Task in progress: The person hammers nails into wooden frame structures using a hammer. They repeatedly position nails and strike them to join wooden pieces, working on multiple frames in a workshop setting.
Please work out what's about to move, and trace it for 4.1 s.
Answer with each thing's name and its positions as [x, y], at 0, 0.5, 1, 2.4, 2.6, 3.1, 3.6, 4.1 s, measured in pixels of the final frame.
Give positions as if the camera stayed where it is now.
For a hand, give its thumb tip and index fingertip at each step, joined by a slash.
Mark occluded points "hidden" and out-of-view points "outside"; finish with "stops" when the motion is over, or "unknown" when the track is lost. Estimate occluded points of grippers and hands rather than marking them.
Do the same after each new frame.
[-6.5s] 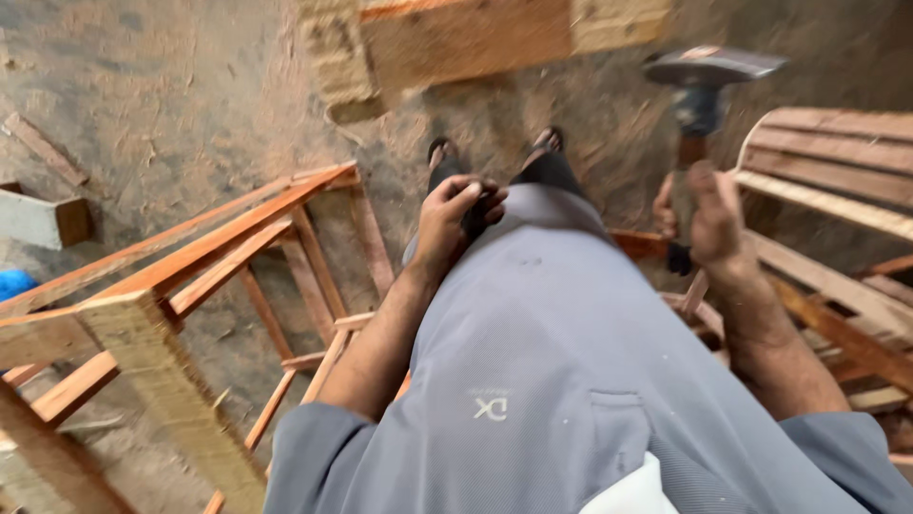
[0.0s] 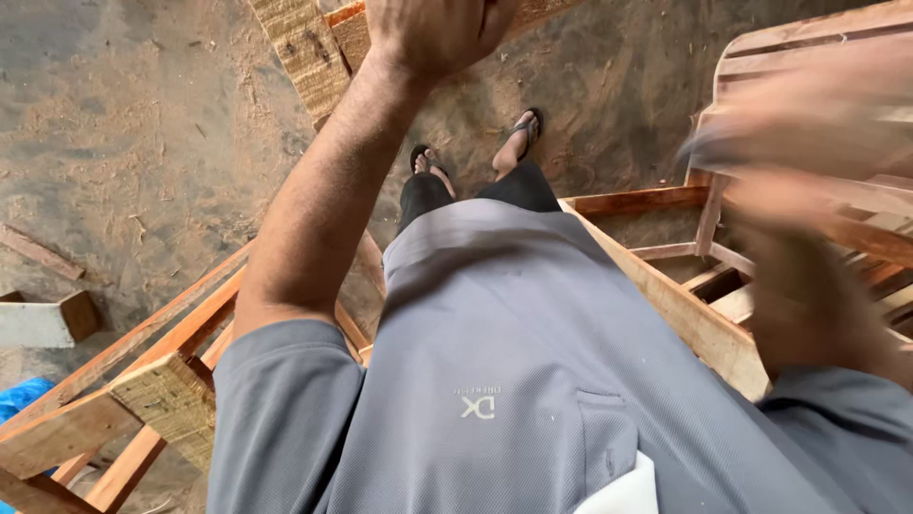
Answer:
hammer with blue-wrapped wooden handle: [728, 143] [635, 74] [630, 94] [625, 171] [621, 178] [641, 173] [656, 92] [780, 91]
right hand: [743, 83]/[694, 133] [675, 103]/[648, 147] [647, 122]/[612, 161] [639, 190]/[603, 223] [636, 197]/[601, 227] [657, 199]/[618, 220] [704, 126]/[660, 166] [751, 128]/[691, 161]

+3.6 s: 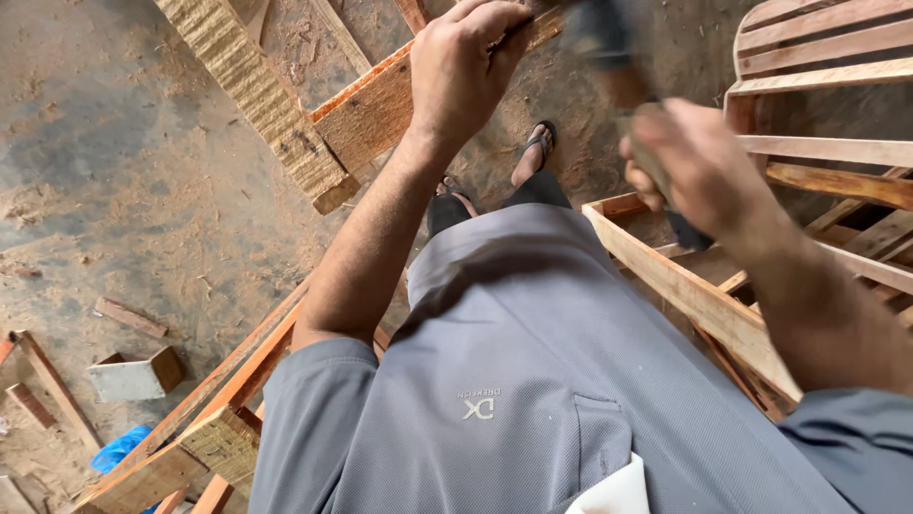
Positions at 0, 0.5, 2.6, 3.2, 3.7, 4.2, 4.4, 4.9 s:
hammer with blue-wrapped wooden handle: [625, 89] [761, 60] [610, 83] [635, 109] [615, 103] [523, 114] [492, 39] outside
wooden frame with wide rough planks: [368, 89] [368, 89] [368, 89] [368, 89] [368, 89] [368, 89] [368, 89] [391, 73]
bunch of dark nails: hidden hidden hidden [489, 245] [471, 241] [419, 229] hidden hidden
left hand: [532, 26]/[527, 12] [542, 23]/[537, 5] outside/[478, 36] [480, 234]/[480, 218] [453, 221]/[462, 222] [415, 213]/[417, 221] [423, 181]/[424, 190] [446, 145]/[436, 148]
right hand: [674, 115]/[648, 158] [735, 104]/[687, 145] [666, 109]/[646, 149] [651, 121]/[637, 158] [630, 118]/[618, 146] [540, 141]/[544, 157] [511, 60]/[532, 88] outside

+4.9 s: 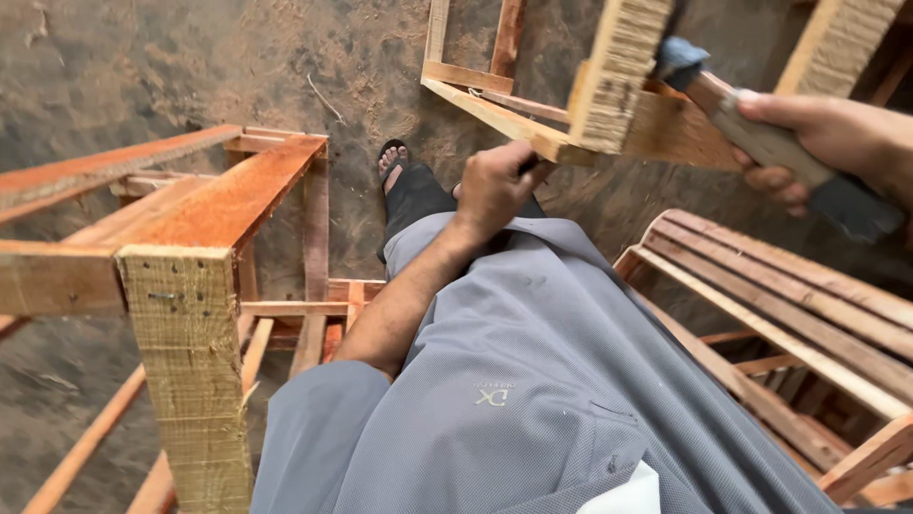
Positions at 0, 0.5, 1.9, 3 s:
hammer with blue-wrapped wooden handle: [720, 100] [721, 80] [548, 185] [530, 205]
wooden frame with wide rough planks: [656, 100] [655, 81] [620, 116] [646, 98]
left hand: [550, 163]/[537, 157] [506, 152]/[496, 157] [476, 133]/[481, 108] [527, 23]/[526, 46]
right hand: [739, 101]/[746, 161] [746, 124]/[735, 164] [543, 208]/[535, 228] [528, 229]/[521, 242]

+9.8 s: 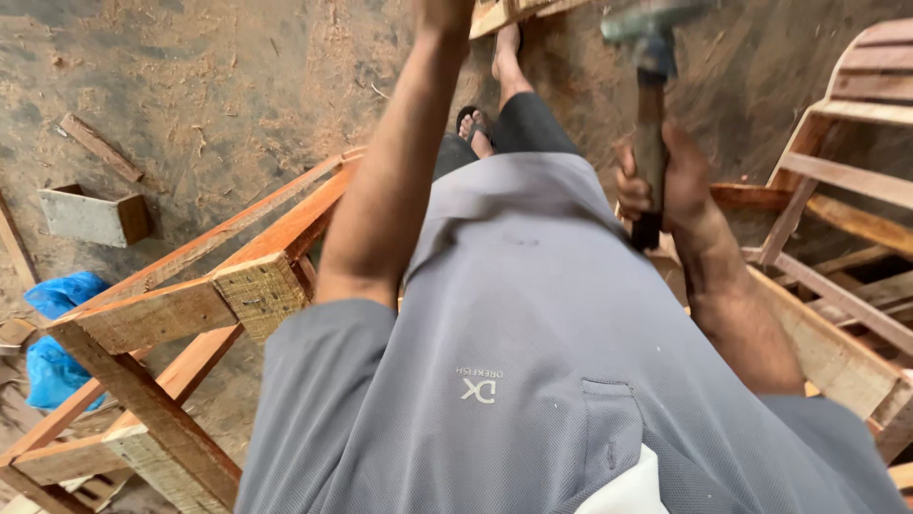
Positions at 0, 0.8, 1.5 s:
hammer with blue-wrapped wooden handle: [651, 107] [666, 150] [686, 113]
bunch of dark nails: hidden [501, 130] [549, 172]
left hand: outside [500, 106]/[505, 102] [572, 156]/[563, 149]
right hand: [680, 119]/[633, 170] [686, 162]/[647, 201] [705, 124]/[694, 165]

